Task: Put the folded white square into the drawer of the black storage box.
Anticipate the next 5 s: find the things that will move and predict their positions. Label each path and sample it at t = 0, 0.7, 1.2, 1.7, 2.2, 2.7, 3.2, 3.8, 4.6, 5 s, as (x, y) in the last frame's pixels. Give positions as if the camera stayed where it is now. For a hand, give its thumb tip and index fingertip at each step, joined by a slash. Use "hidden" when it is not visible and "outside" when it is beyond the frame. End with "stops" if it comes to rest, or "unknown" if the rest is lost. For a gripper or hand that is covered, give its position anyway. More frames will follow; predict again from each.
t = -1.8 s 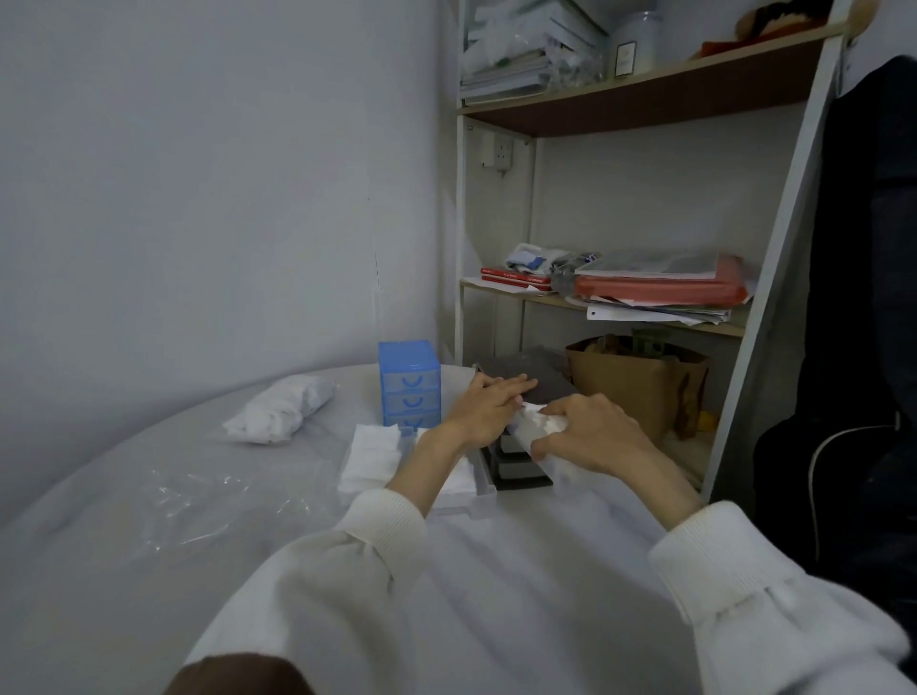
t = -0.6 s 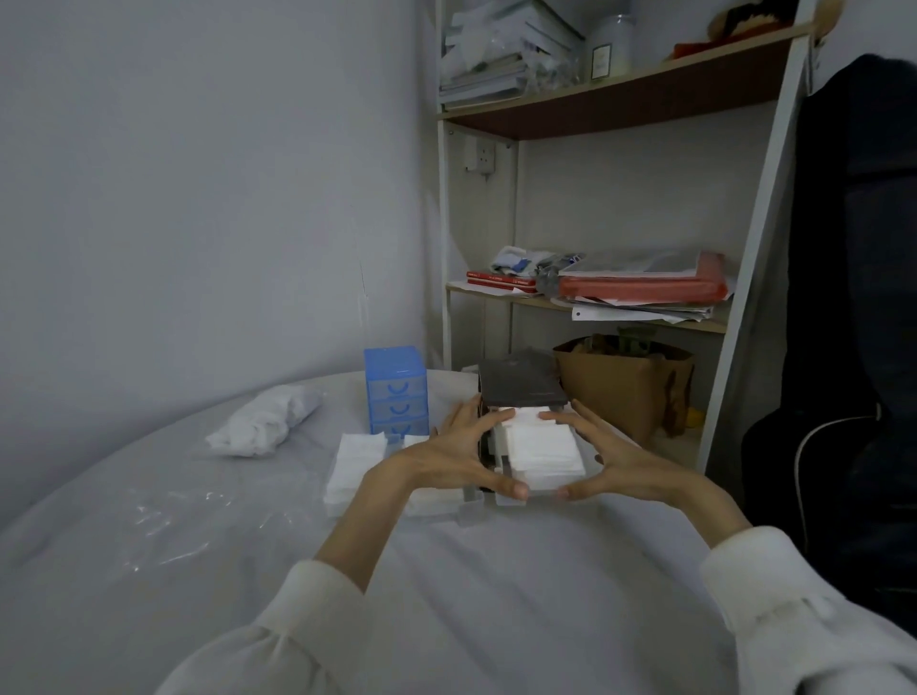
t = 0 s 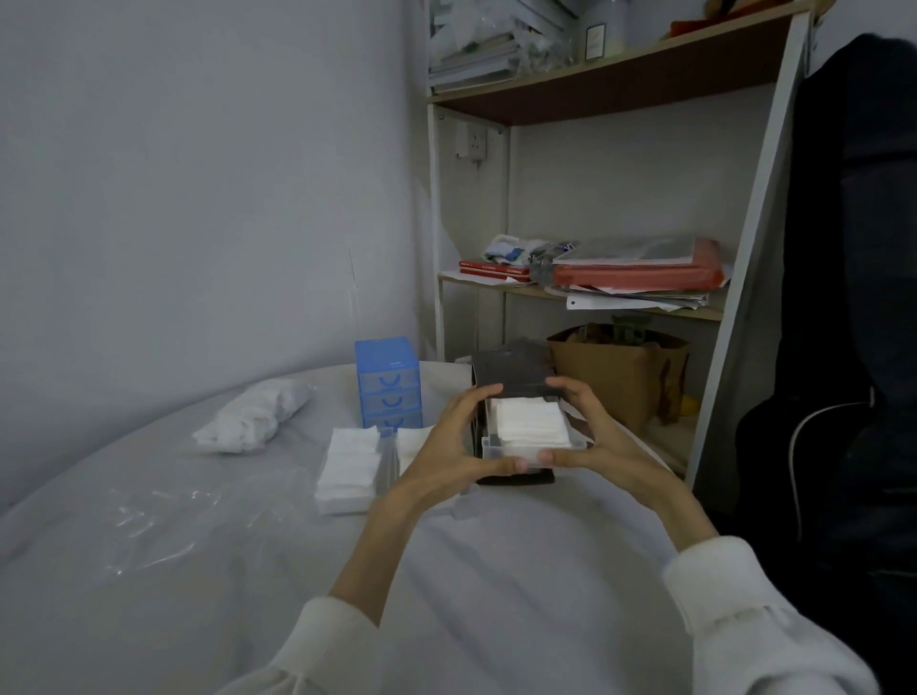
clear drawer of white squares: (533, 433) (529, 428) (526, 425) (522, 424) (518, 419) stops
clear drawer of white squares: (424, 469) (424, 469) (424, 469) (424, 469) (424, 469) (424, 469) (424, 469) (391, 517) (403, 608) (412, 606)
left hand: (526, 465)/(505, 388) (522, 435)/(514, 401) (510, 423)/(511, 406) (500, 419)/(510, 412) (491, 417)/(488, 404) (480, 427)/(480, 389) (445, 442)/(444, 415) (445, 510)/(464, 470) (425, 507)/(419, 470) (410, 515)/(426, 473)
right hand: (528, 454)/(541, 383) (532, 436)/(541, 404) (534, 431)/(546, 398) (541, 429)/(538, 412) (537, 421)/(556, 405) (534, 414)/(558, 390) (542, 443)/(552, 431) (472, 503)/(473, 507) (470, 492)/(478, 492) (478, 506)/(470, 466)

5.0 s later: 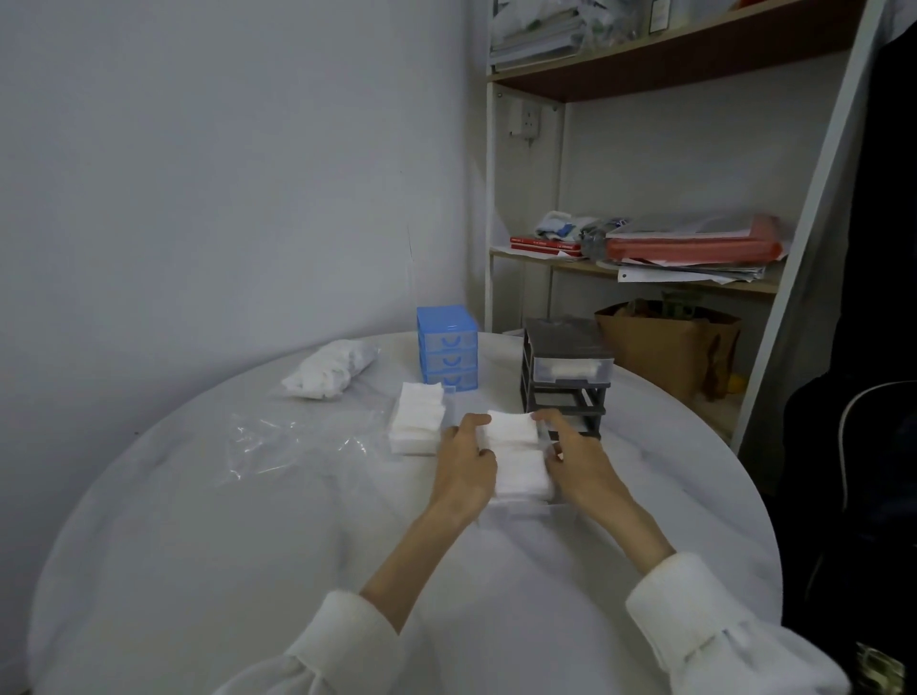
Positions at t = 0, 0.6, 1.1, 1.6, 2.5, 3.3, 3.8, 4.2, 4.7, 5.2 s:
clear drawer of white squares: (517, 461) (587, 438) (581, 434) (580, 434) (580, 426) (594, 423) (586, 426) (587, 426) (578, 424) (564, 426)
black storage box: (565, 375) (565, 375) (565, 375) (566, 374) (557, 373) (549, 375) stops
left hand: (476, 449)/(489, 416) (548, 415)/(564, 410) (549, 382)/(530, 374) (564, 389)/(537, 377) (554, 390)/(537, 380) (564, 387)/(545, 373) (548, 379)/(536, 378) (549, 385)/(540, 380) (541, 377)/(532, 375) (541, 377)/(536, 384)
right hand: (536, 445)/(528, 412) (610, 427)/(590, 397) (595, 423)/(589, 392) (594, 431)/(578, 380) (593, 411)/(578, 381) (608, 412)/(585, 388) (601, 406)/(578, 388) (603, 407)/(579, 391) (596, 398)/(580, 389) (585, 398)/(589, 386)

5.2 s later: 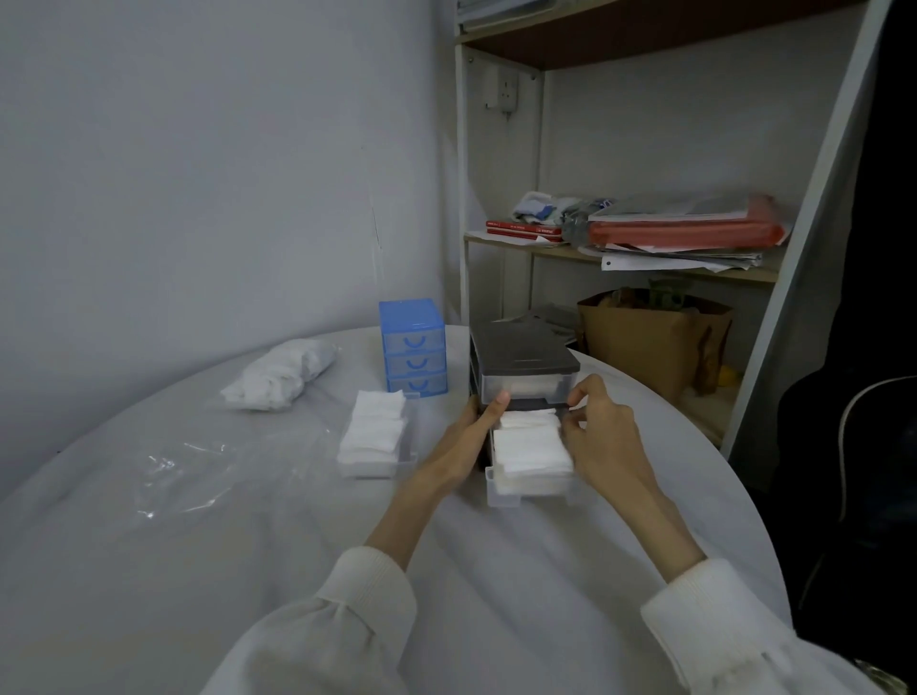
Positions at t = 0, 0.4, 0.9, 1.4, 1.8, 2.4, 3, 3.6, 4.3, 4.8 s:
clear drawer of white squares: (534, 454) (535, 458) (535, 453) (538, 445) (535, 444) (532, 437) (527, 430) (522, 426) stops
clear drawer of white squares: (375, 434) (375, 434) (375, 434) (375, 434) (375, 434) (375, 434) (375, 434) (375, 434) (375, 434) (396, 451)
left hand: (510, 388)/(508, 392) (504, 395)/(473, 384) (536, 485)/(513, 419) (531, 469)/(509, 409) (528, 455)/(516, 415) (516, 441)/(516, 431) (513, 431)/(519, 412) (502, 420)/(472, 388) (429, 423)/(403, 386) (456, 482)/(408, 431)
right hand: (562, 410)/(567, 396) (540, 441)/(534, 407) (541, 493)/(534, 408) (541, 473)/(543, 407) (541, 463)/(536, 412) (535, 447)/(533, 429) (539, 435)/(536, 409) (533, 426)/(570, 395) (548, 445)/(557, 434) (505, 488)/(500, 482)

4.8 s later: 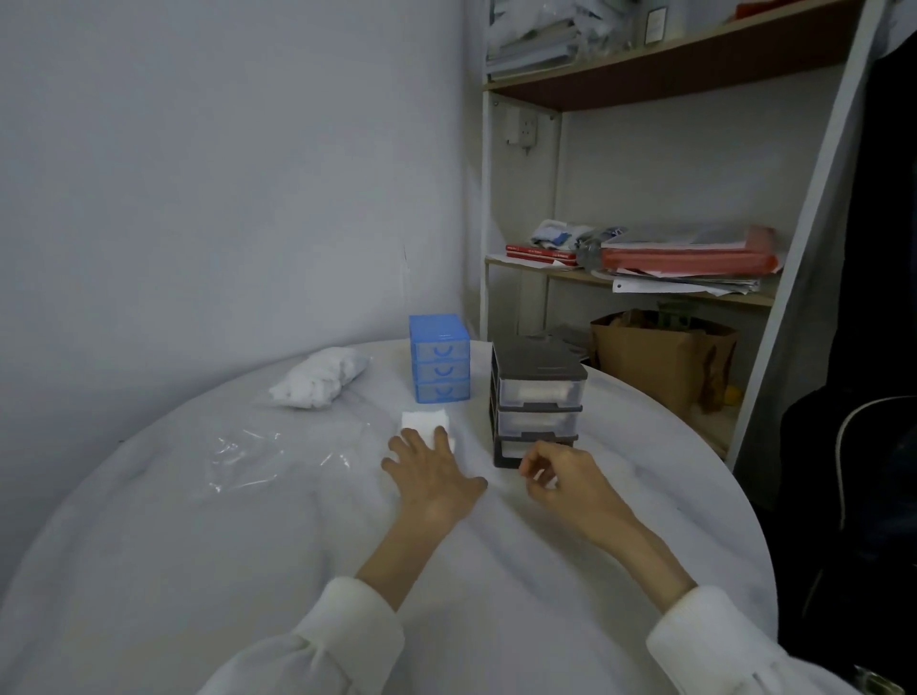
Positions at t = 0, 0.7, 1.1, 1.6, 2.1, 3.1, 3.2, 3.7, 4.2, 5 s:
clear drawer of white squares: (427, 444) (469, 515) (551, 500) (552, 495) (549, 491) (555, 482) (555, 483) (561, 484) (547, 482) (553, 488)
left hand: (479, 474)/(437, 428) (433, 471)/(447, 444) (499, 479)/(518, 449) (512, 473)/(520, 446) (482, 457)/(481, 420) (497, 453)/(491, 438) (496, 452)/(490, 438) (495, 452)/(491, 440) (491, 454)/(488, 440) (520, 454)/(529, 441)
right hand: (524, 477)/(520, 472) (503, 484)/(483, 445) (570, 490)/(552, 448) (566, 485)/(549, 445) (569, 479)/(549, 443) (572, 476)/(559, 443) (573, 476)/(559, 444) (580, 470)/(562, 442) (564, 465)/(560, 436) (558, 466)/(543, 438)

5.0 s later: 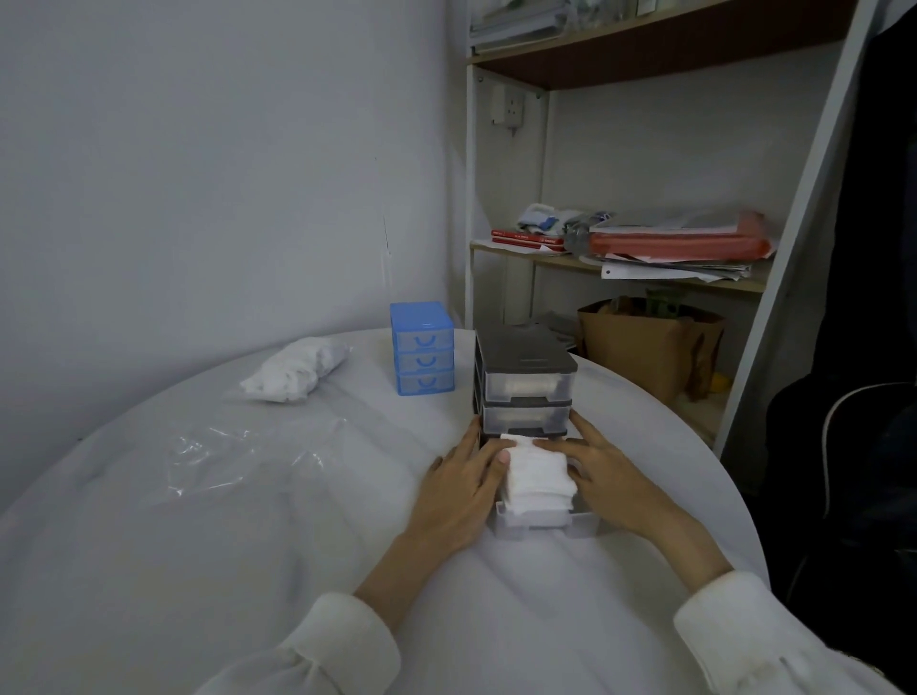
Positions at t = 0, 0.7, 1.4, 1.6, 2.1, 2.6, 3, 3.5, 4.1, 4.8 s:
clear drawer of white squares: (542, 486) (536, 486) (534, 486) (531, 485) (531, 482) (533, 469) (530, 473) (528, 469) (525, 462) (524, 455)
left hand: (506, 449)/(516, 435) (500, 440)/(506, 440) (530, 463)/(519, 437) (526, 521)/(518, 436) (528, 528)/(524, 436) (533, 508)/(504, 426) (527, 500)/(514, 446) (527, 491)/(518, 434) (516, 472)/(507, 455) (506, 457)/(508, 442)
right hand: (546, 461)/(531, 430) (537, 455)/(525, 431) (521, 462)/(524, 436) (534, 515)/(528, 433) (537, 518)/(534, 436) (531, 502)/(549, 421) (528, 494)/(526, 441) (527, 493)/(523, 438) (529, 478)/(527, 456) (536, 467)/(527, 440)

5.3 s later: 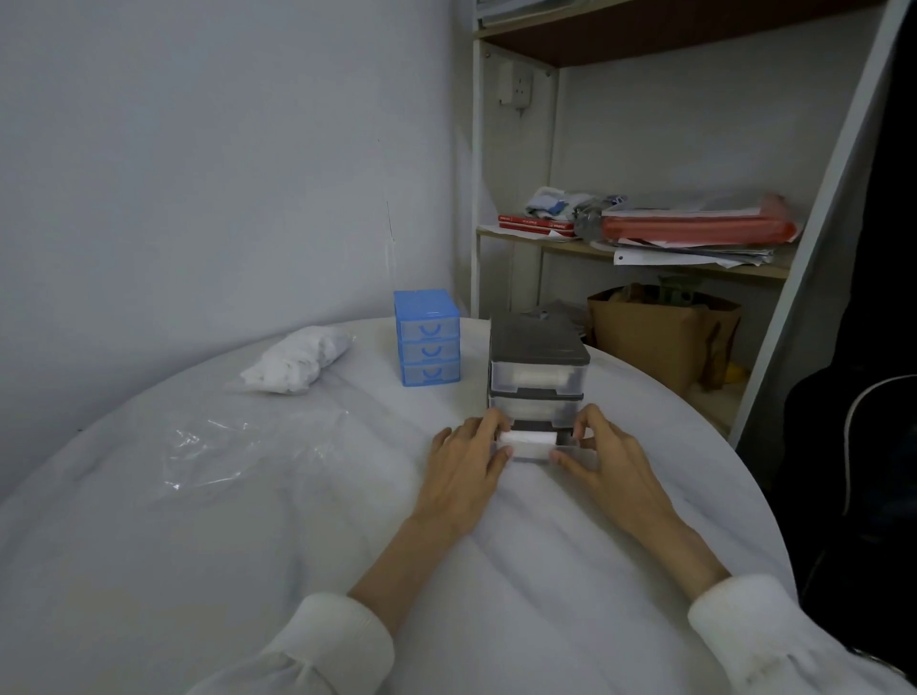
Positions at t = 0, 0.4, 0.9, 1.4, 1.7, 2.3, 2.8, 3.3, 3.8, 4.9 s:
clear drawer of white squares: (534, 446) (531, 444) (530, 441) (522, 410) stops
black storage box: (534, 381) (535, 384) (533, 383) (525, 361) stops
empty clear plastic bag: (249, 449) (249, 449) (249, 449) (249, 449) (249, 449) (249, 449) (249, 449) (246, 422) (390, 368) (459, 409)
left hand: (507, 440)/(506, 425) (510, 431)/(482, 420) (503, 432)/(482, 409) (494, 405)/(492, 393) (484, 417)/(490, 397) (356, 411)/(372, 392) (108, 443)/(92, 414) (129, 433)/(132, 437) (258, 375)/(269, 384) (351, 443)/(362, 374)
right hand: (548, 451)/(568, 433) (547, 438)/(577, 423) (545, 431)/(572, 414) (537, 402)/(556, 388) (549, 411)/(559, 405) (397, 436)/(402, 457) (217, 432)/(236, 463) (245, 406)/(252, 419) (430, 366)/(438, 347) (524, 408)/(531, 360)

